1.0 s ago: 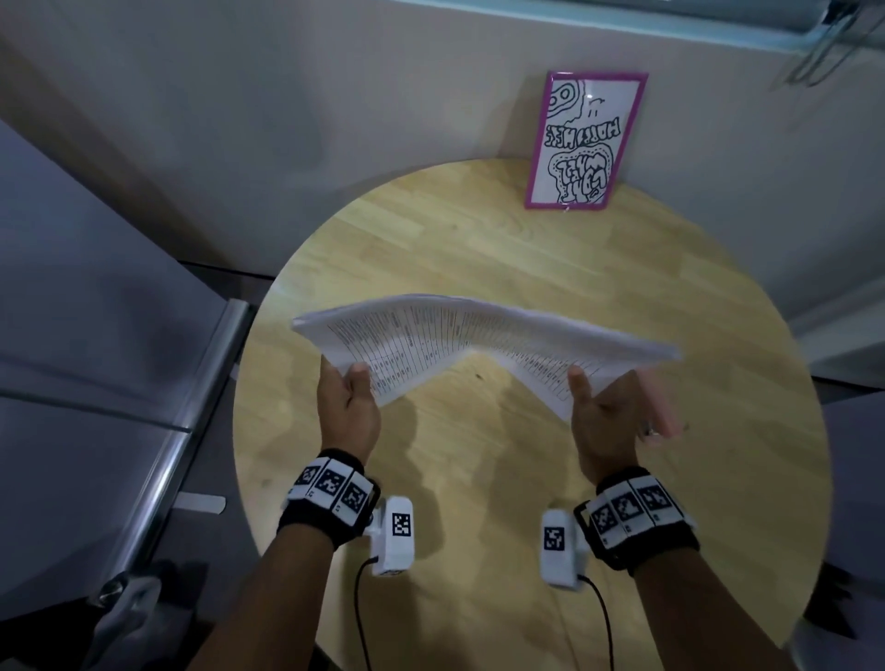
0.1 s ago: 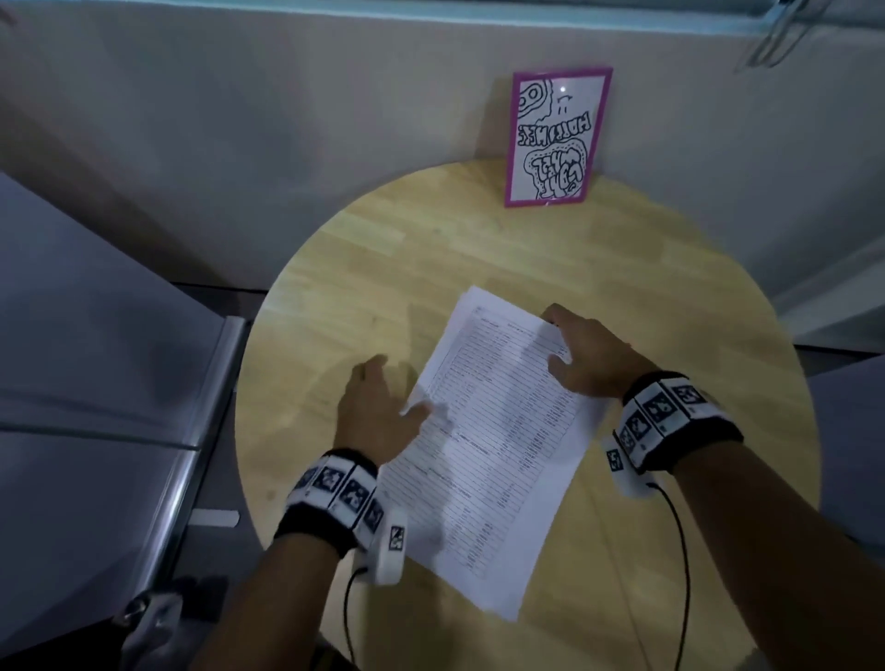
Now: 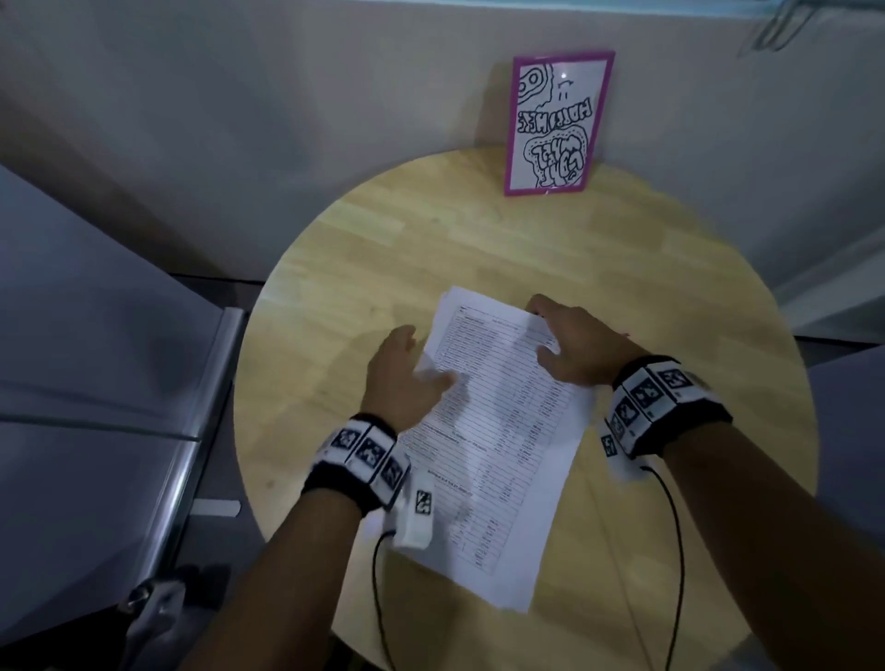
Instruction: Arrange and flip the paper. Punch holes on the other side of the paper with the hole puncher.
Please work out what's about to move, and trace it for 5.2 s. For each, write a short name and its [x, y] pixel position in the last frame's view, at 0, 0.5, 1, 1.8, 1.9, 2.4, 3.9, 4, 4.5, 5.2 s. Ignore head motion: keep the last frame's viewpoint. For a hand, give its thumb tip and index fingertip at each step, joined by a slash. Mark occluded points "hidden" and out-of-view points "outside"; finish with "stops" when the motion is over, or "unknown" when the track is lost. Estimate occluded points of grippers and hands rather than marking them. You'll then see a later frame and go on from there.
stack of printed paper sheets: [484, 440] [463, 367] [443, 306] [438, 340] [447, 376] [470, 445] [488, 461] [488, 457] [564, 292] outside
pink stapler-style hole puncher: [625, 351] [625, 351] [625, 351] [625, 351] [625, 351] [625, 351] [633, 303] [665, 272] hidden hidden
left hand: [458, 369]/[413, 327] [374, 404]/[344, 380] [326, 347]/[301, 320] [337, 390]/[339, 364] [351, 431]/[359, 431] [450, 363]/[413, 324] [473, 366]/[471, 360] [474, 361]/[473, 351] [526, 248]/[518, 224] outside
right hand: [535, 347]/[528, 326] [561, 316]/[557, 299] [542, 330]/[548, 310] [550, 327]/[544, 302] [554, 338]/[542, 322] [527, 361]/[510, 335] [574, 302]/[612, 296] [576, 268]/[603, 281] outside unknown

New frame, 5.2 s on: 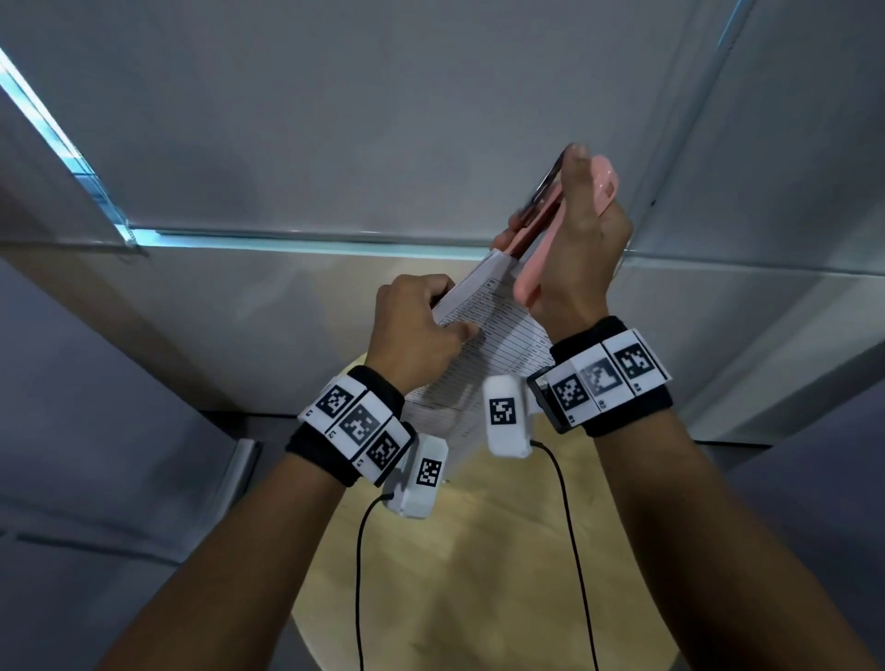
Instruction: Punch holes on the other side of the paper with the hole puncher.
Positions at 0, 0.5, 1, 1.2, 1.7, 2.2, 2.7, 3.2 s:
stack of printed paper sheets: [481, 353] [478, 348] [453, 355] [449, 336] [436, 290] [419, 318] [446, 451] [444, 468]
pink stapler-style hole puncher: [557, 226] [574, 177] [513, 151] [528, 140] [545, 271] [543, 351] [499, 436] [489, 465]
left hand: [482, 323]/[466, 314] [480, 309]/[463, 297] [454, 304]/[438, 296] [436, 309]/[427, 286] [397, 242]/[393, 211] [361, 268]/[355, 247] [408, 462]/[391, 446] [404, 505]/[401, 485]
right hand: [566, 152]/[541, 196] [554, 98]/[530, 156] [499, 83]/[480, 146] [523, 81]/[500, 124] [508, 235]/[519, 241] [518, 325]/[504, 331] [485, 416]/[490, 432] [480, 480]/[488, 477]

